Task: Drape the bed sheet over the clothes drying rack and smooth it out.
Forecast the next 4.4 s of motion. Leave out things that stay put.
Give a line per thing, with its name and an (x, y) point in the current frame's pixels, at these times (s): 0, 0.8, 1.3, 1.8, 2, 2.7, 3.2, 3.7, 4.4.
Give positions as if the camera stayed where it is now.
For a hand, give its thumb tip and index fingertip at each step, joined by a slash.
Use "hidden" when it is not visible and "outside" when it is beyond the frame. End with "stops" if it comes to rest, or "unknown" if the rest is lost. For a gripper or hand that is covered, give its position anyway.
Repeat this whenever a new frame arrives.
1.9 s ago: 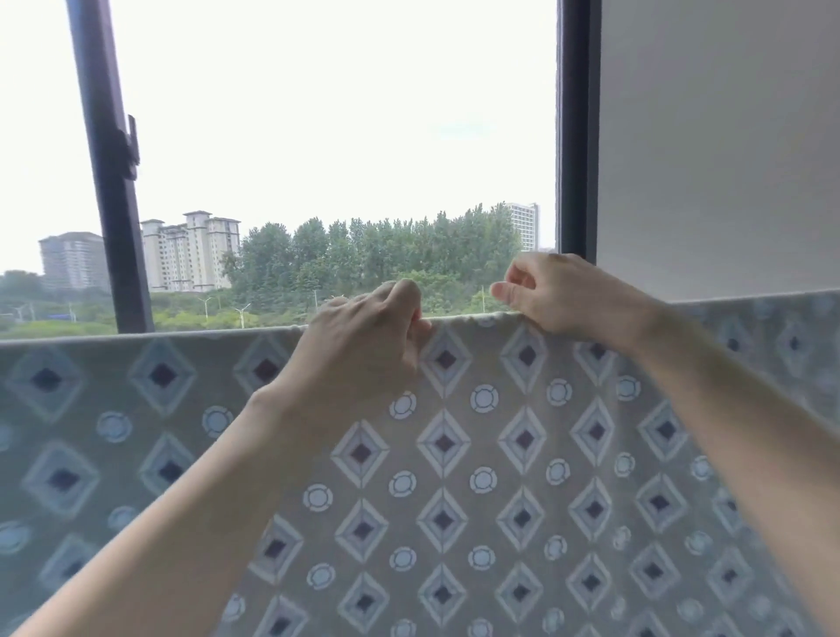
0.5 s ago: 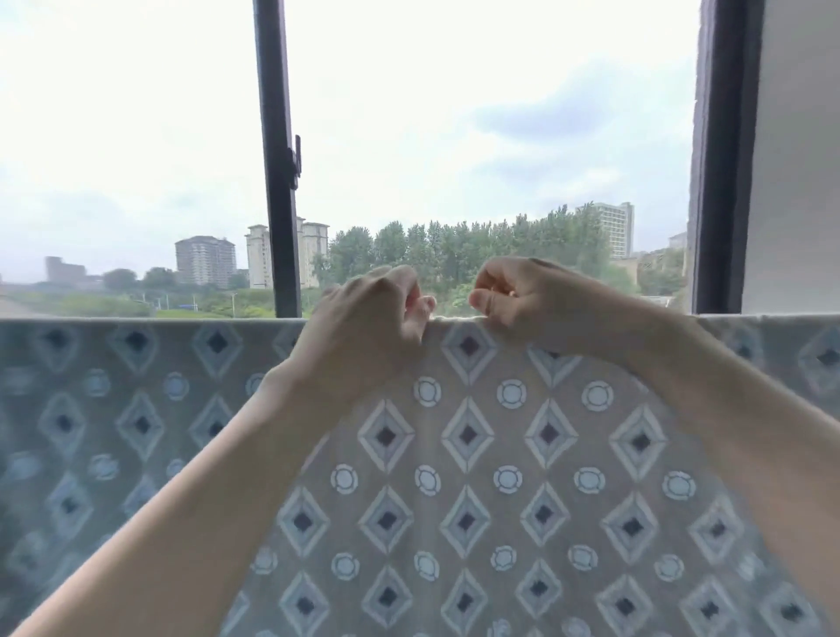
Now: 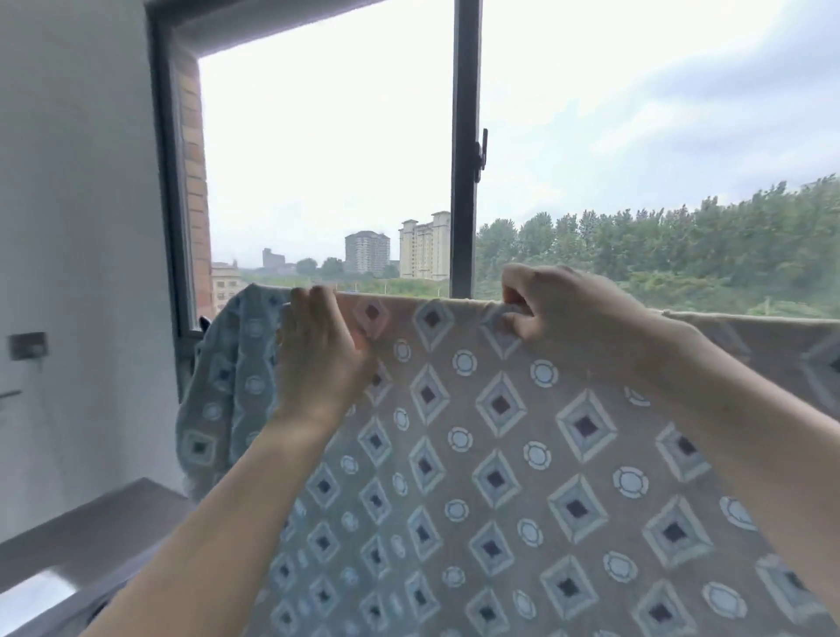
grey diamond-patterned bed sheet: (551, 486) (513, 473) (493, 431) (502, 446) (473, 459) (394, 454) (363, 436) (376, 435) (385, 439)
left hand: (362, 320)/(335, 309) (338, 297)/(332, 297) (333, 257)/(329, 266) (359, 282)/(358, 296) (356, 276)/(359, 296) (239, 334)/(220, 334) (192, 286)/(198, 304) (241, 285)/(241, 294) (223, 288)/(218, 296)
right hand: (497, 313)/(516, 312) (471, 283)/(474, 299) (484, 254)/(476, 267) (453, 274)/(454, 289) (375, 295)/(393, 304) (310, 295)/(308, 277) (312, 286)/(320, 305) (313, 293)/(336, 298) (309, 310)/(363, 320)

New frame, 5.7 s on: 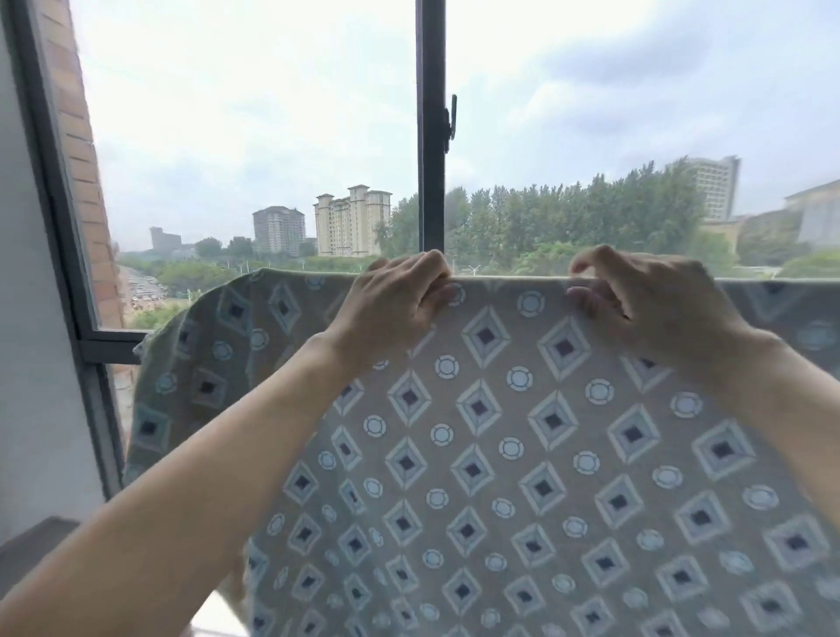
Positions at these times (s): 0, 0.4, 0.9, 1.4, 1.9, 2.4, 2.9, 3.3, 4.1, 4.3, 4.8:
grey diamond-patterned bed sheet: (538, 466) (584, 460) (608, 449) (732, 464) outside outside outside outside outside outside outside
left hand: (457, 286)/(438, 284) (471, 249)/(472, 259) (534, 261)/(545, 272) (818, 251)/(802, 268) outside outside outside outside outside outside outside
right hand: (569, 284)/(580, 270) (659, 257)/(670, 272) (728, 264)/(743, 276) outside outside outside outside outside outside outside outside

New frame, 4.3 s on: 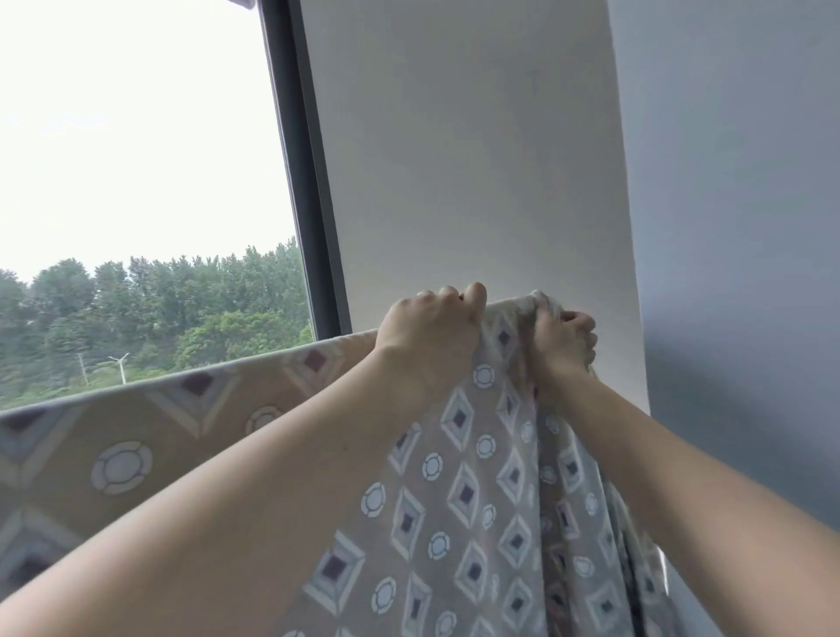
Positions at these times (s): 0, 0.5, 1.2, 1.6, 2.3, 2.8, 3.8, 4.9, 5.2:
grey diamond-patterned bed sheet: (407, 506) (428, 494) (415, 498) (399, 476) (450, 491) (442, 483) hidden hidden hidden
left hand: (464, 322)/(466, 296) (453, 305)/(470, 299) (441, 298)/(445, 304) (455, 289)/(428, 306) (492, 292)/(501, 295) (484, 302)/(485, 308) outside unknown
right hand: (546, 305)/(566, 319) (580, 274)/(571, 291) (552, 325)/(546, 339) (521, 290)/(522, 293) (580, 357)/(577, 369) (565, 308)/(552, 326) outside unknown

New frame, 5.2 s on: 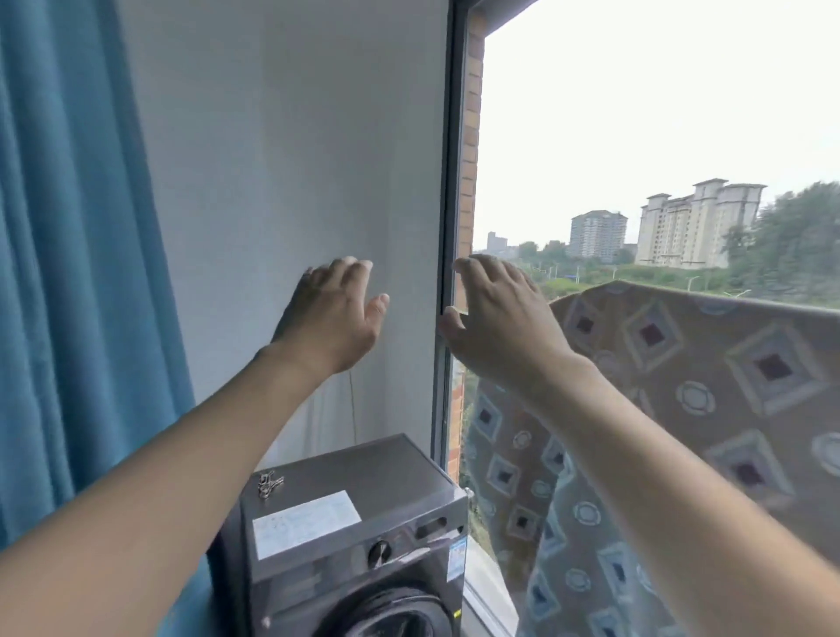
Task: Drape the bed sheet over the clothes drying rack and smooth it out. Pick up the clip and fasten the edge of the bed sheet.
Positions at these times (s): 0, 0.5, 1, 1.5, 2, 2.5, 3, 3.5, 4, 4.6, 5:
metal clothes clip: (266, 481) (266, 481) (266, 481) (266, 481) (250, 483) (298, 450) (387, 385) (426, 379) (449, 349) (452, 354) (448, 343)
metal clothes clip: (272, 489) (272, 489) (272, 489) (272, 489) (265, 490) (326, 443) (411, 387) (454, 394) (437, 389) (437, 380) (440, 372)
left hand: (379, 296)/(361, 264) (311, 360)/(302, 344) (262, 416)/(256, 418) (267, 459)/(255, 458) (263, 470)/(253, 468) (298, 432)/(286, 443) (388, 368)/(388, 375) (430, 352)/(426, 358) (449, 321)/(453, 326) (444, 319)/(458, 344) (418, 332)/(446, 335)
right hand: (447, 305)/(457, 264) (366, 375)/(368, 349) (327, 423)/(322, 411) (286, 472)/(282, 464) (274, 490)/(277, 492) (336, 440)/(335, 448) (423, 382)/(419, 393) (466, 390)/(463, 402) (447, 366)/(456, 382) (432, 351)/(453, 353) (438, 344)/(452, 345)

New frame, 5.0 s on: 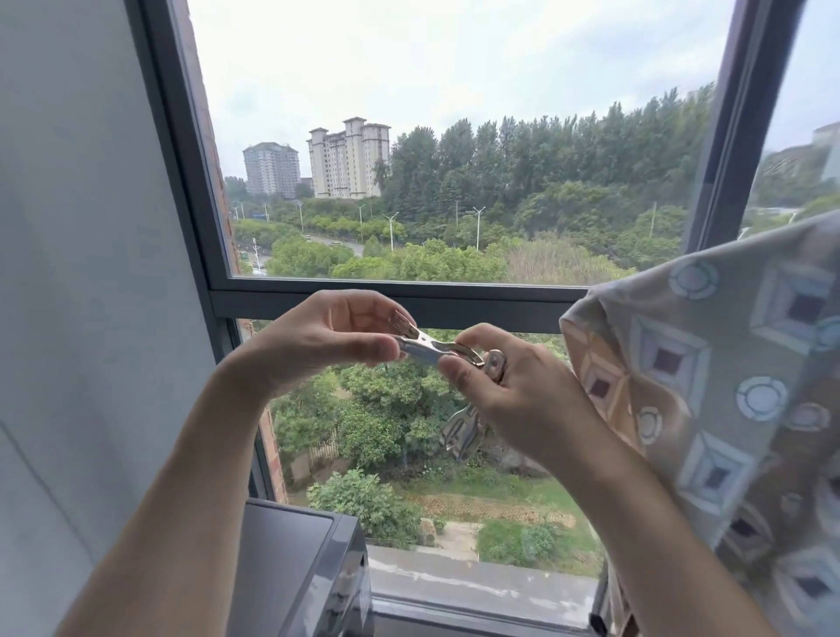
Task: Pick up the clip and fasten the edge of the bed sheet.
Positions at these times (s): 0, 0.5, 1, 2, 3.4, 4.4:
metal clothes clip: (430, 347) (411, 279) (566, 268) outside outside hidden
metal clothes clip: (470, 414) (494, 311) (718, 168) outside outside outside
left hand: (401, 350)/(411, 331) (358, 271)/(378, 283) (526, 257)/(523, 270) outside/(839, 130) outside outside
right hand: (442, 359)/(447, 347) (520, 251)/(519, 292) (751, 118)/(725, 150) outside outside unknown

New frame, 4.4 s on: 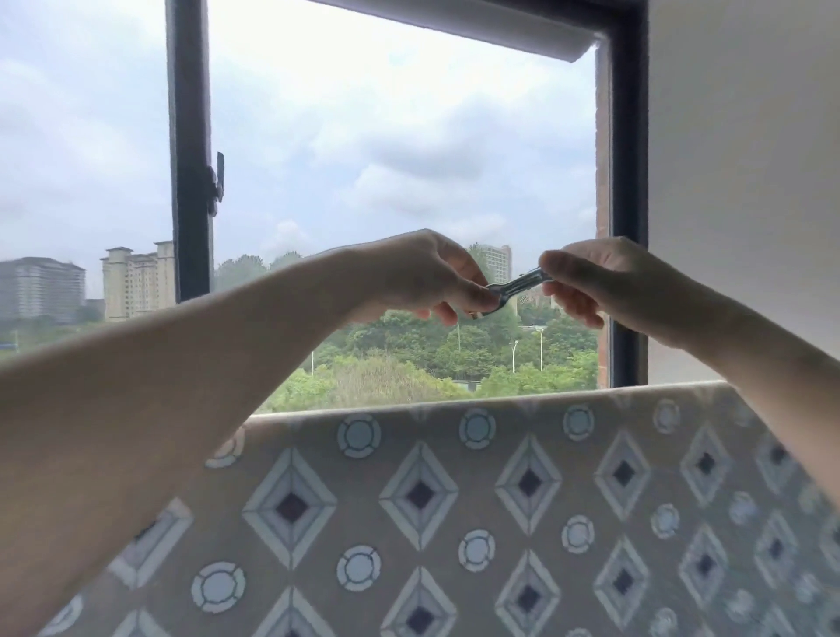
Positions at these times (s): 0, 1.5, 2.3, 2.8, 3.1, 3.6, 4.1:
grey diamond-patterned bed sheet: (459, 532) (459, 532) (459, 532) (459, 532) outside outside outside
metal clothes clip: (512, 289) outside outside outside outside outside outside
left hand: (500, 305)/(491, 304) outside outside outside outside outside outside
right hand: (544, 258)/(558, 307) outside outside outside outside outside outside

